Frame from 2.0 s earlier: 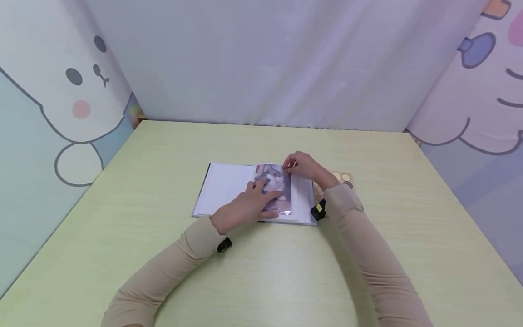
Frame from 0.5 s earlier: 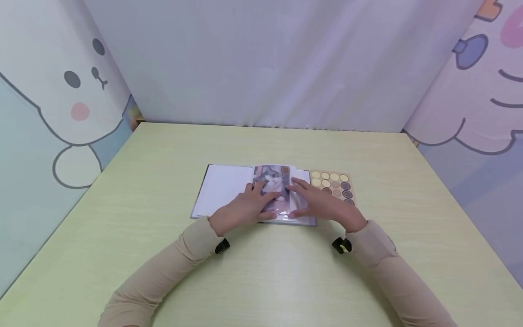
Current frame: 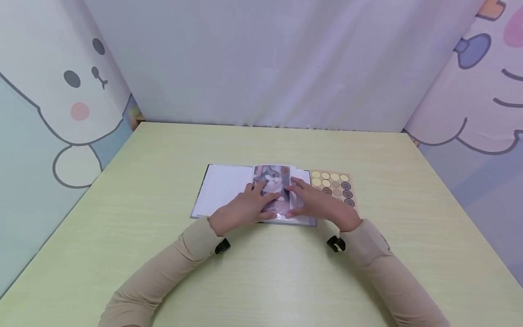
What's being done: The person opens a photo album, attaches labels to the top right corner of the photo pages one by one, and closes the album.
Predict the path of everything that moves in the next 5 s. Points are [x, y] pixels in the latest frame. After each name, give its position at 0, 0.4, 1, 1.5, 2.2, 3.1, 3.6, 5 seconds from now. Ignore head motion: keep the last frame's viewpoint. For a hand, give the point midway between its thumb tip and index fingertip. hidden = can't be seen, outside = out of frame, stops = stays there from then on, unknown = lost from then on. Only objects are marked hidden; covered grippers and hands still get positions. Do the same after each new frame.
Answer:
left hand: [278, 207] [278, 208] [278, 208] [272, 201] [241, 173] [203, 196] [246, 196] [268, 209]
right hand: [286, 202] [285, 201] [285, 197] [290, 191] [287, 202] unknown

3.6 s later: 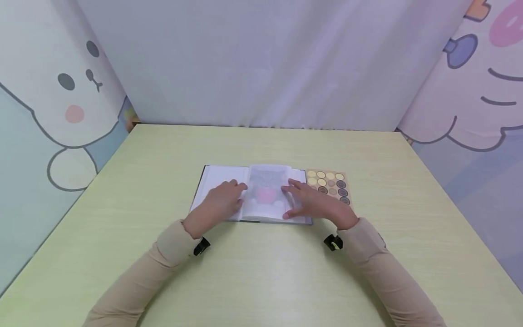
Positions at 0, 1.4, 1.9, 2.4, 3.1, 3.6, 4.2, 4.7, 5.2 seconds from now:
left hand: [243, 197] [264, 208] [263, 192] [252, 176] [236, 179] [259, 209] [265, 216] stops

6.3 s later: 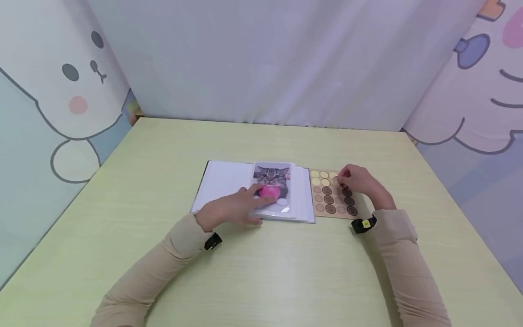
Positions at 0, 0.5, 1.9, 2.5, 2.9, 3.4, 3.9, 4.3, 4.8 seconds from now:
tan round sticker: [337, 181] [298, 171] [285, 166] stops
left hand: [269, 213] [270, 213] [271, 212] [272, 213] [272, 212] [274, 212] [272, 211] [273, 207] [269, 193]
right hand: [341, 178] [304, 170] [287, 172] [287, 191] [286, 199] [284, 195] [286, 198] [284, 191] [291, 191]

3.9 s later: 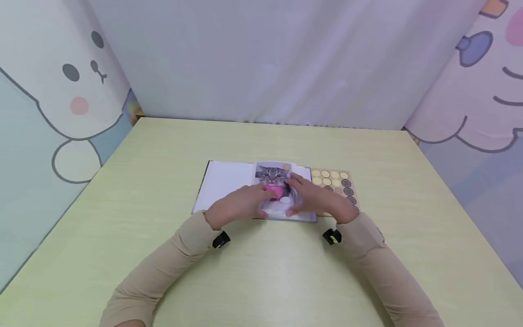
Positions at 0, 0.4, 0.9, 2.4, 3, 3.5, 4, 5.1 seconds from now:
left hand: [273, 211] [274, 207] [270, 193] [259, 198] [273, 211] [274, 210] [274, 191] [249, 184]

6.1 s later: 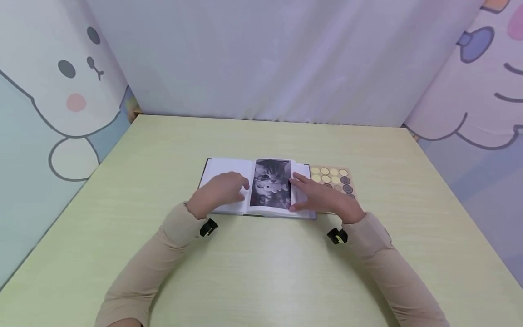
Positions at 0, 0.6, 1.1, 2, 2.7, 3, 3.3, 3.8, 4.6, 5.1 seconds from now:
left hand: [243, 195] [259, 195] [267, 201] stops
right hand: [291, 194] [303, 186] [337, 181] [351, 181] stops

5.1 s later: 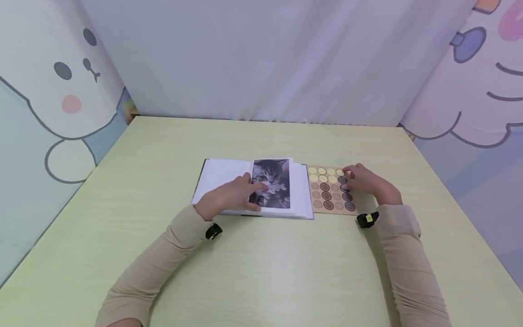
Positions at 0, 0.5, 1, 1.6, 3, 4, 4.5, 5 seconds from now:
dark brown round sticker: [342, 180] [342, 180] [344, 178] [343, 178] [344, 179] [326, 169] [287, 162] [285, 164]
right hand: [346, 178] [346, 177] [347, 182] [346, 178] [351, 180] [332, 168] [291, 160] [286, 163]

